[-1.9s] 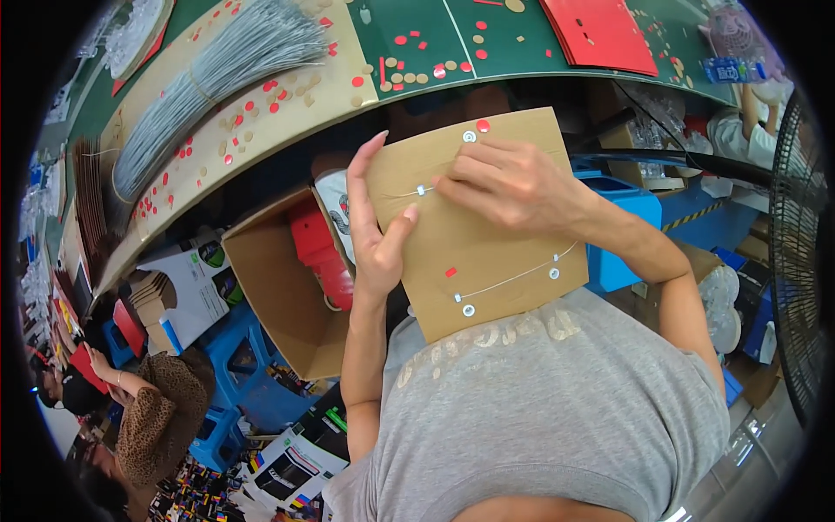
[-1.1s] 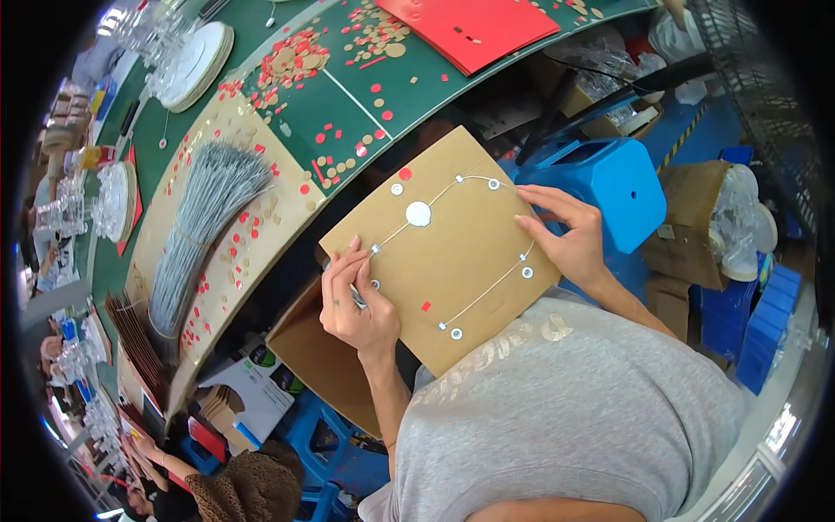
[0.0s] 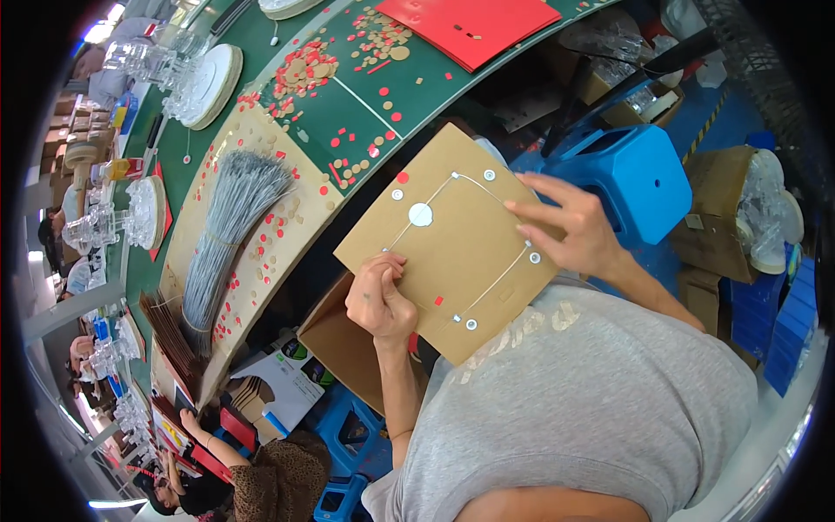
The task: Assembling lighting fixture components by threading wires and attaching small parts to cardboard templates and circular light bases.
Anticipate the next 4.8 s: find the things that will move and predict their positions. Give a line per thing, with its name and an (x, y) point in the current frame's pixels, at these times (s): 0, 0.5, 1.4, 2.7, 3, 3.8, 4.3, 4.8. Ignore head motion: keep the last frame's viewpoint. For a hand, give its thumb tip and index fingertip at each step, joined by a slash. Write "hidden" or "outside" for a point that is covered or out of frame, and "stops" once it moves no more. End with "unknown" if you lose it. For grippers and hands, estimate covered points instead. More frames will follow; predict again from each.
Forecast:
square brown cardboard sheet with punched holes and red reverse: (447, 244) (448, 251) (459, 273) (459, 271) stops
thin silver tie wire: (496, 284) (475, 286) (517, 303) (519, 305) (523, 300) (514, 302) stops
left hand: (384, 261)/(394, 270) (399, 295)/(356, 284) (410, 266)/(401, 261) (428, 275)/(420, 267) (438, 266)/(423, 258) (413, 272)/(408, 239) (415, 277)/(411, 247) (429, 280)/(420, 250)
right hand: (525, 229)/(509, 199) (410, 255)/(369, 219) (435, 222)/(420, 224) (427, 243)/(424, 235) (419, 243)/(417, 235) (430, 257)/(420, 239) (424, 241)/(421, 229) (432, 237)/(414, 200)

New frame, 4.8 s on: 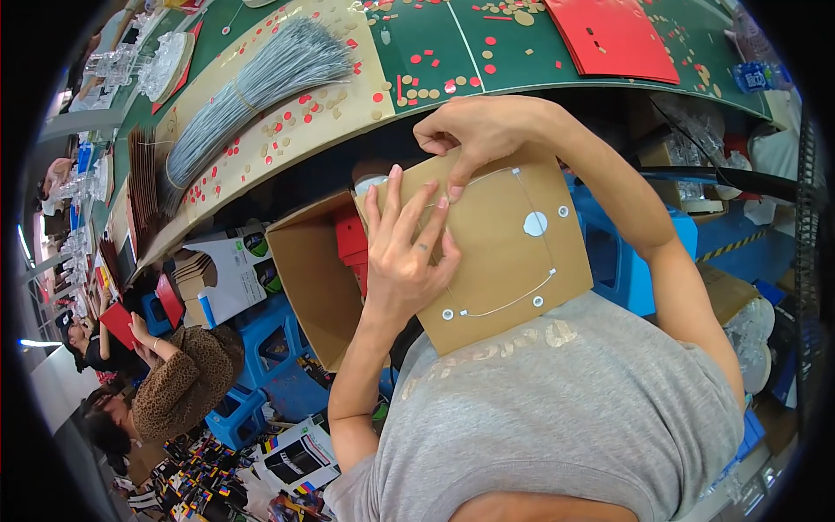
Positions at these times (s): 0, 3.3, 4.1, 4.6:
round white lamp base with clear ornament: hidden (583, 197) (469, 205) (478, 207)
left hand: (437, 234)/(446, 200) (369, 224)/(387, 193) (371, 291)/(357, 252) (437, 230)/(447, 190)
right hand: (462, 194)/(464, 149) (591, 152)/(575, 123) (533, 189)/(563, 140) (532, 275)/(540, 278)

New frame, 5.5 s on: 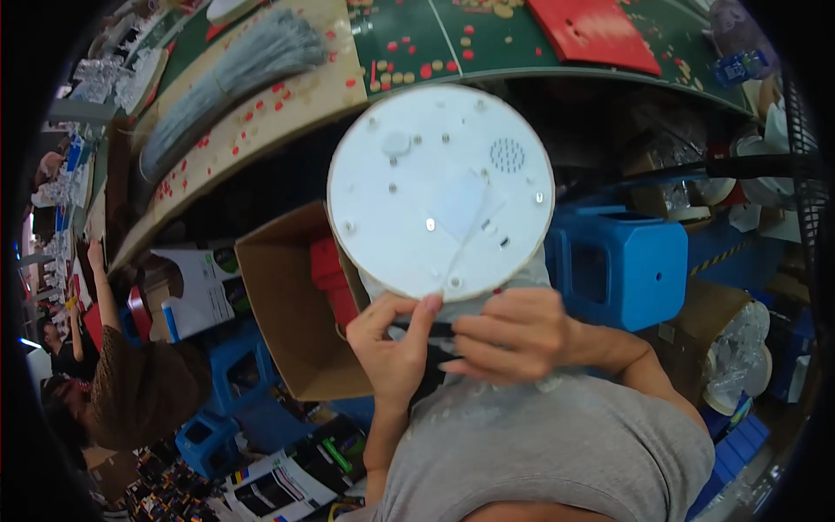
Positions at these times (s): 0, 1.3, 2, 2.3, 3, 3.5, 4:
round white lamp base with clear ornament: (440, 192) (422, 182) hidden hidden hidden hidden hidden
square brown cardboard sheet with punched holes and red reverse: (594, 33) (556, 6) (415, 162) (423, 163) (423, 174) (404, 181) (420, 184)
left hand: (431, 298)/(423, 307) (376, 272)/(372, 300) (316, 312)/(363, 259) (360, 292)/(369, 270) (369, 305)/(376, 284) (372, 271)/(347, 208) (385, 243)/(357, 186)
right hand: (455, 351)/(457, 336) (596, 15)/(599, 16) (531, 161)/(531, 118) (530, 195)/(532, 134) (531, 201)/(527, 138) (542, 220)/(519, 161) (522, 188)/(489, 157)

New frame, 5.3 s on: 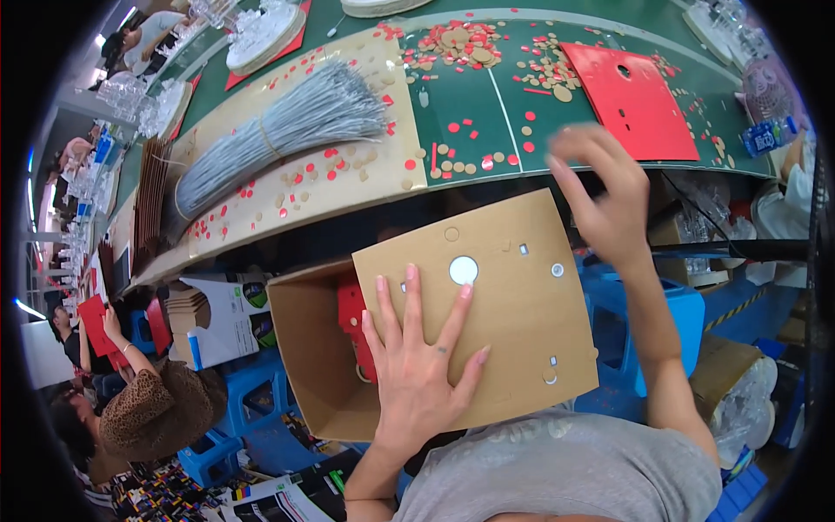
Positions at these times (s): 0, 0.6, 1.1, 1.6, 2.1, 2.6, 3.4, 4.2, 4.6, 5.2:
square brown cardboard sheet with punched holes and red reverse: (478, 313) (483, 314) (488, 314) (500, 315) (489, 311) (496, 309) (517, 298) (503, 289) (502, 284) (499, 282)
thin silver tie wire: hidden hidden hidden hidden hidden (566, 67) hidden (676, 306) (682, 304) (671, 295)
right hand: (560, 158)/(564, 152) (364, 99)/(369, 92) (474, 45)/(471, 48) (391, 84)/(382, 80) (376, 70)/(373, 76) (640, 83)/(626, 72) (718, 386)/(717, 376) (598, 340)/(575, 329) (591, 346)/(566, 323) (599, 343)/(575, 322)

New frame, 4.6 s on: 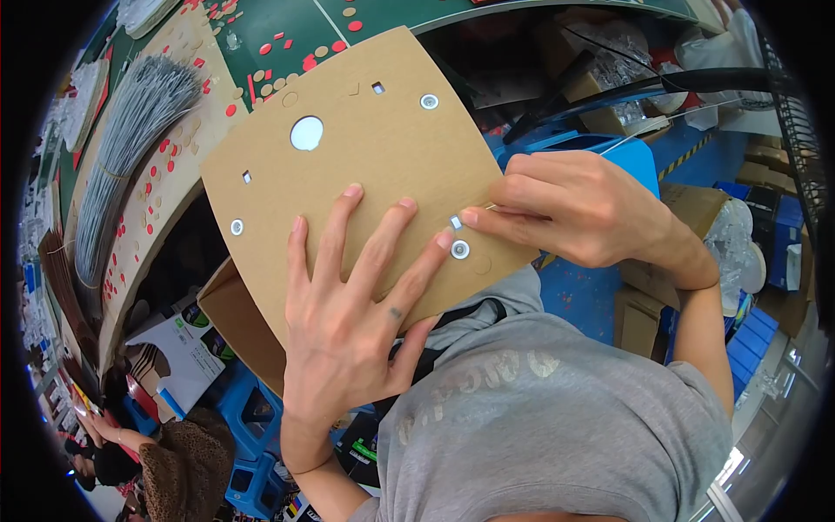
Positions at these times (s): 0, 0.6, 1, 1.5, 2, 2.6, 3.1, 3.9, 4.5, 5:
square brown cardboard sheet with punched holes and red reverse: (365, 193) (361, 193) (363, 190) (361, 187) (355, 201) (364, 201) (368, 216) (363, 210) stops
thin silver tie wire: (624, 140) (603, 131) (598, 132) hidden hidden (537, 164) (520, 179) (508, 153) (518, 152) (519, 144)
left hand: (417, 325)/(442, 241) (418, 324)/(442, 242) (419, 325)/(444, 242) (425, 316)/(425, 226) (428, 280)/(425, 253) (346, 304)/(333, 291) (399, 336)/(358, 299) (411, 343)/(359, 301) (418, 348)/(363, 302) (410, 340)/(357, 298)
right hand: (516, 228)/(464, 210) (527, 221)/(476, 204) (527, 234)/(470, 203) (524, 231)/(477, 201) (478, 309)/(445, 217) (427, 284)/(372, 274) (458, 292)/(386, 296) (441, 288)/(370, 279) (452, 289)/(372, 278) (462, 271)/(384, 266)

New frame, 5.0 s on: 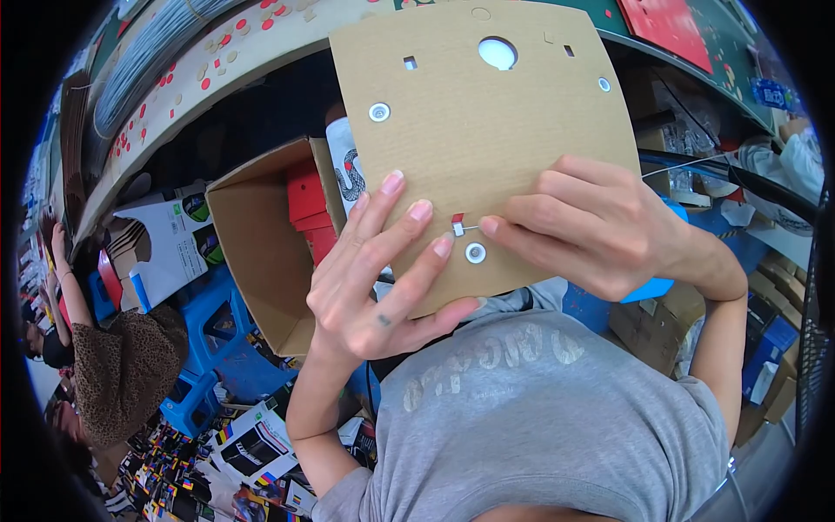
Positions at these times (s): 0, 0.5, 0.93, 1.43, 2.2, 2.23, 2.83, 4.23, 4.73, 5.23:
square brown cardboard sheet with punched holes and red reverse: (485, 153) (484, 150) (482, 147) (485, 150) (486, 152) (488, 152) (482, 145) (492, 159) (505, 192) (485, 172)
thin silver tie wire: (663, 170) (662, 170) (657, 174) (664, 174) (663, 175) (665, 175) (657, 162) (624, 196) (647, 201) (637, 208)
left hand: (474, 301)/(452, 237) (471, 293)/(444, 242) (467, 291)/(438, 234) (474, 298)/(440, 234) (473, 296)/(440, 236) (475, 299)/(438, 238) (481, 301)/(408, 243) (410, 190)/(400, 173) (512, 232)/(553, 178) (509, 208)/(545, 128)
right hand: (556, 252)/(502, 216) (541, 253)/(492, 217) (525, 254)/(485, 215) (529, 250)/(487, 216) (534, 252)/(484, 217) (533, 255)/(484, 218) (547, 248)/(498, 213) (499, 314)/(474, 255) (735, 119)/(723, 82) (603, 95)/(594, 81)

